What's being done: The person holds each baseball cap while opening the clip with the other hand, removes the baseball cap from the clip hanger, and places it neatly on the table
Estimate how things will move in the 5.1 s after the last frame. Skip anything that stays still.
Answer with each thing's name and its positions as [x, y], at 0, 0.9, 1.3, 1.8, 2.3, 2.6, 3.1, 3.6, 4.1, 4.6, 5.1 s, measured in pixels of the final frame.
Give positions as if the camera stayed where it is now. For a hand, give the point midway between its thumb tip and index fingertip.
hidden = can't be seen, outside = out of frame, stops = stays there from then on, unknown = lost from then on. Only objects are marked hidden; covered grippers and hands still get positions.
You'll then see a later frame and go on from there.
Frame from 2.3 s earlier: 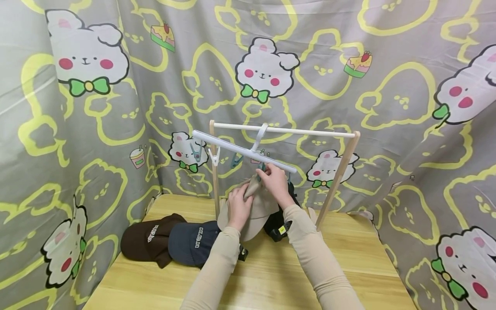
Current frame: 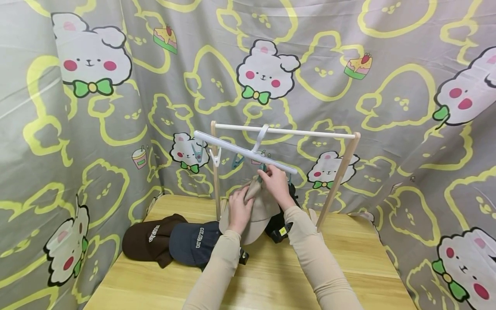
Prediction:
beige baseball cap: [252, 210] [252, 210] [251, 210] [251, 212] [250, 213] [249, 213] [248, 215] [246, 218] [243, 222] [242, 224] [241, 227]
pale blue clip hanger: [252, 155] [251, 155] [251, 155] [255, 154] [256, 155] [257, 155] [263, 154] [269, 155] [270, 155] [271, 155] [279, 156]
left hand: [252, 192] [252, 192] [252, 193] [250, 195] [250, 196] [249, 196] [249, 198] [249, 201] [248, 205] [248, 208] [250, 213]
right hand: [262, 174] [262, 173] [263, 174] [265, 174] [265, 173] [267, 173] [272, 173] [277, 173] [278, 173] [280, 173] [288, 174]

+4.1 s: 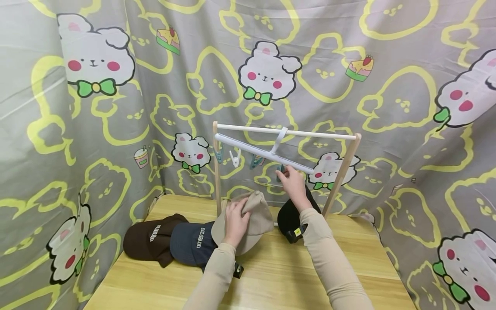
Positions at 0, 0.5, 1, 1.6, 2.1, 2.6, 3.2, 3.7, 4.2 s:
beige baseball cap: [244, 222] [243, 224] [242, 227] [240, 231] [240, 235] [242, 241] [243, 244] [243, 246] [244, 250]
pale blue clip hanger: [271, 156] [272, 156] [280, 157] [286, 156] [290, 157] stops
left hand: [250, 205] [249, 208] [251, 213] [251, 217] [253, 223] [256, 230] [257, 234] [258, 236] [258, 239]
right hand: [279, 173] [281, 174] [289, 174] [294, 175] [297, 174] stops

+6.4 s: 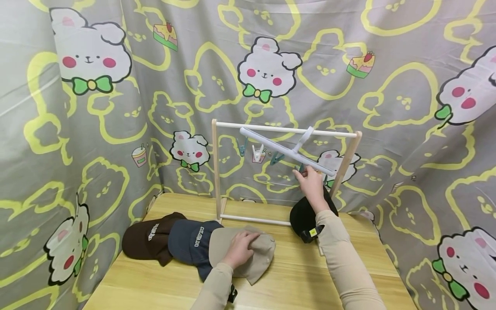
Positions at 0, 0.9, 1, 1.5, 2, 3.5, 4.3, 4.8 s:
left hand: [256, 244] [258, 242] [258, 242] [262, 240] [265, 235] [273, 223] [278, 215] [280, 215]
right hand: [298, 173] [298, 173] [298, 174] [301, 175] [308, 178] [323, 181] [321, 183] [318, 185]

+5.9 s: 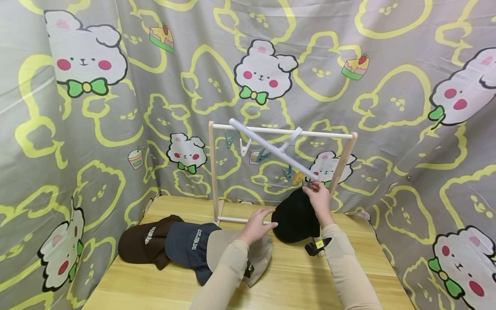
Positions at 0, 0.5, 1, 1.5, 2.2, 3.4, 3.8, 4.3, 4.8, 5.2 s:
left hand: [277, 218] [278, 217] [280, 215] [285, 214] [289, 213] [292, 204] [296, 203] [303, 203] [301, 202] [297, 204]

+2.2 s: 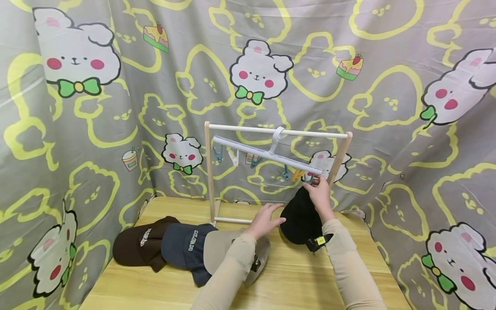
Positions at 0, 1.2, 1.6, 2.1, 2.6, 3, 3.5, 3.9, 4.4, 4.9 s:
black baseball cap: [301, 216] [297, 215] [297, 215] [296, 214] [296, 214] [294, 214] [288, 215] stops
left hand: [285, 213] [289, 204] [293, 203] [300, 202] [297, 202] [293, 203] [288, 203] stops
right hand: [311, 179] [307, 179] [307, 179] [305, 179] stops

